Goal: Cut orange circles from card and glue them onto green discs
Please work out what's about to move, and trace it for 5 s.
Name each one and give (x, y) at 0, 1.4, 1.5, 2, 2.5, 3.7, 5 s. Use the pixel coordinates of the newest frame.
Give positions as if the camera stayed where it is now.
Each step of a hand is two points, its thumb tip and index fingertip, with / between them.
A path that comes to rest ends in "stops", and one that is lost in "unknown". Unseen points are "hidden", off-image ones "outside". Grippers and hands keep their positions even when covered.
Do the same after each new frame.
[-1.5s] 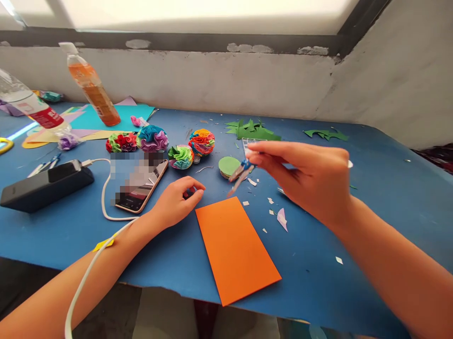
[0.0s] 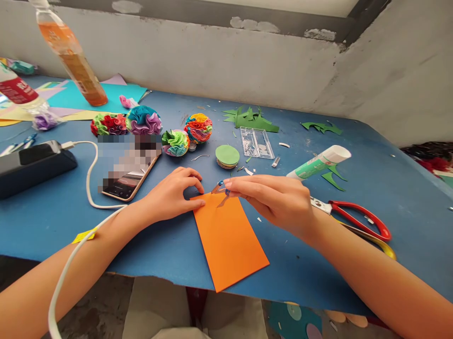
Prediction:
blue and silver drawing compass: (222, 190) (231, 209) (222, 216) (206, 201) (215, 201) hidden (241, 199)
orange card: (229, 239) (229, 239) (229, 239) (229, 239) (229, 239) (225, 226) (222, 207)
left hand: (205, 200)/(202, 196) (200, 224)/(202, 195) (198, 223)/(202, 195) (195, 223)/(201, 196) (196, 223)/(201, 195) (201, 219)/(200, 196) (203, 209)/(206, 196)
right hand: (245, 190)/(222, 195) (244, 212)/(248, 215) (228, 218)/(243, 225) (207, 179)/(231, 189) (210, 186)/(243, 199) unknown

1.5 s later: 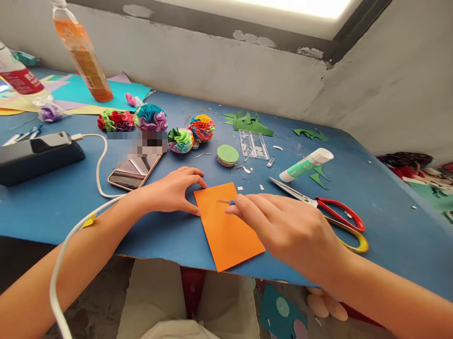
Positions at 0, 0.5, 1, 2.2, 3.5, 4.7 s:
blue and silver drawing compass: (228, 202) (212, 192) (220, 191) hidden (244, 189) (251, 200)
orange card: (227, 227) (227, 227) (227, 227) (226, 218) (223, 201) (224, 201)
left hand: (202, 213)/(205, 189) (200, 213)/(205, 190) (200, 214)/(204, 189) (206, 209)/(203, 190) (207, 201)/(209, 190) (207, 203)/(209, 190)
right hand: (234, 204)/(246, 211) (213, 172)/(235, 181) (216, 178)/(245, 189) unknown

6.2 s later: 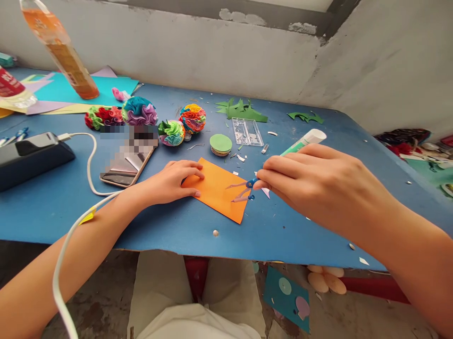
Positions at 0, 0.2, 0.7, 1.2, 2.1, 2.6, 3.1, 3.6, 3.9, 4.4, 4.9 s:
blue and silver drawing compass: (245, 189) (246, 184) (246, 185) (246, 185) (246, 185) (247, 185) (247, 182) (239, 174) (243, 176) (245, 194) (229, 180)
right hand: (265, 175)/(267, 184) (263, 168)/(269, 179) (266, 164)/(266, 179) (267, 162)/(268, 178) (259, 163)/(266, 176) (262, 168)/(270, 179) (267, 162)/(267, 179) (260, 155)/(252, 171) (263, 161)/(259, 173) (257, 187)/(269, 198) (235, 170)/(255, 181)

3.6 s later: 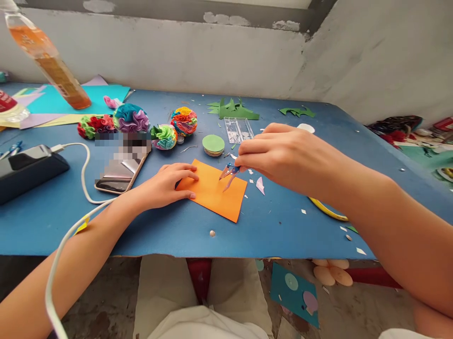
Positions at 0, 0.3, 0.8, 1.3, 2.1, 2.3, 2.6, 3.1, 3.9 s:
blue and silver drawing compass: (230, 173) (235, 175) (236, 192) (221, 179) (229, 192) (232, 182) (225, 175) (235, 171) (260, 170)
left hand: (197, 194)/(198, 181) (198, 194)/(198, 181) (197, 195)/(198, 181) (197, 195)/(198, 180) (197, 194)/(198, 181) (197, 194)/(198, 181) (196, 194)/(198, 181) (196, 194)/(198, 181) (204, 209)/(201, 170)
right hand: (248, 153)/(243, 169) (252, 159)/(250, 171) (247, 185)/(260, 195) (225, 170)/(246, 178) (258, 176)/(249, 191) (268, 172)/(247, 184) (251, 160)/(232, 173) (266, 156)/(248, 168) (269, 182)/(265, 187)

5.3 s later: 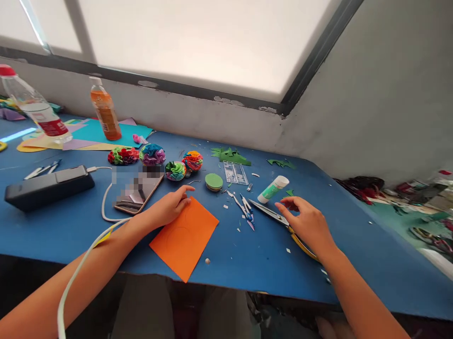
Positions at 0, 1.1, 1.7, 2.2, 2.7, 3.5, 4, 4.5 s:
orange card: (185, 238) (223, 247) (228, 234) (217, 243) (225, 247) (230, 252) (242, 260) (257, 250)
scissors with red and yellow handles: (287, 223) (221, 203) (175, 217) (174, 190) (223, 182) (243, 199) (217, 221) (190, 225)
left hand: (191, 197)/(194, 190) (222, 284)/(226, 264) (236, 288)/(231, 260) (232, 286)/(230, 261) (212, 282)/(219, 276) (205, 281)/(230, 273) (260, 308)/(254, 285) (238, 298)/(236, 277)
right hand: (274, 204)/(277, 205) (221, 219)/(224, 216) (173, 225)/(191, 214) (170, 195)/(186, 188) (213, 187)/(227, 191) (236, 205)/(254, 210) (210, 225)/(231, 229) (188, 233)/(208, 223)

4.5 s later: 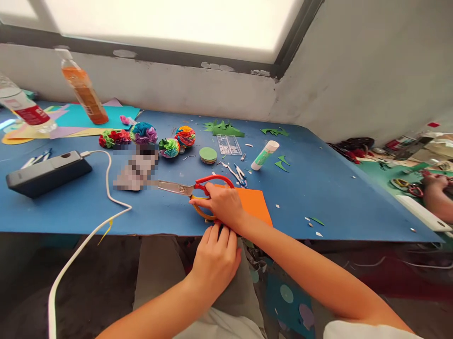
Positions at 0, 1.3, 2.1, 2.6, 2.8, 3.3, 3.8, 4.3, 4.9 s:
orange card: (251, 206) (240, 206) (206, 151) (213, 191) (212, 177) (216, 172) (226, 172) (220, 167) (221, 162)
scissors with red and yellow handles: (190, 191) (276, 131) (255, 142) (250, 156) (252, 147) (254, 145) (253, 149) (258, 146) (252, 150)
left hand: (236, 243)/(233, 229) (220, 199)/(216, 194) (188, 144)/(185, 143) (213, 177)/(213, 174) (209, 163)/(206, 165) (197, 155)/(199, 165) (215, 157)/(216, 159) (218, 165)/(207, 155) (216, 165)/(209, 152)
right hand: (189, 200)/(206, 191) (260, 155)/(260, 139) (233, 157)/(241, 154) (236, 172)/(239, 167) (247, 157)/(238, 160) (259, 150)/(238, 160) (234, 162)/(238, 160) (233, 162)/(244, 159) (236, 159)/(243, 158)

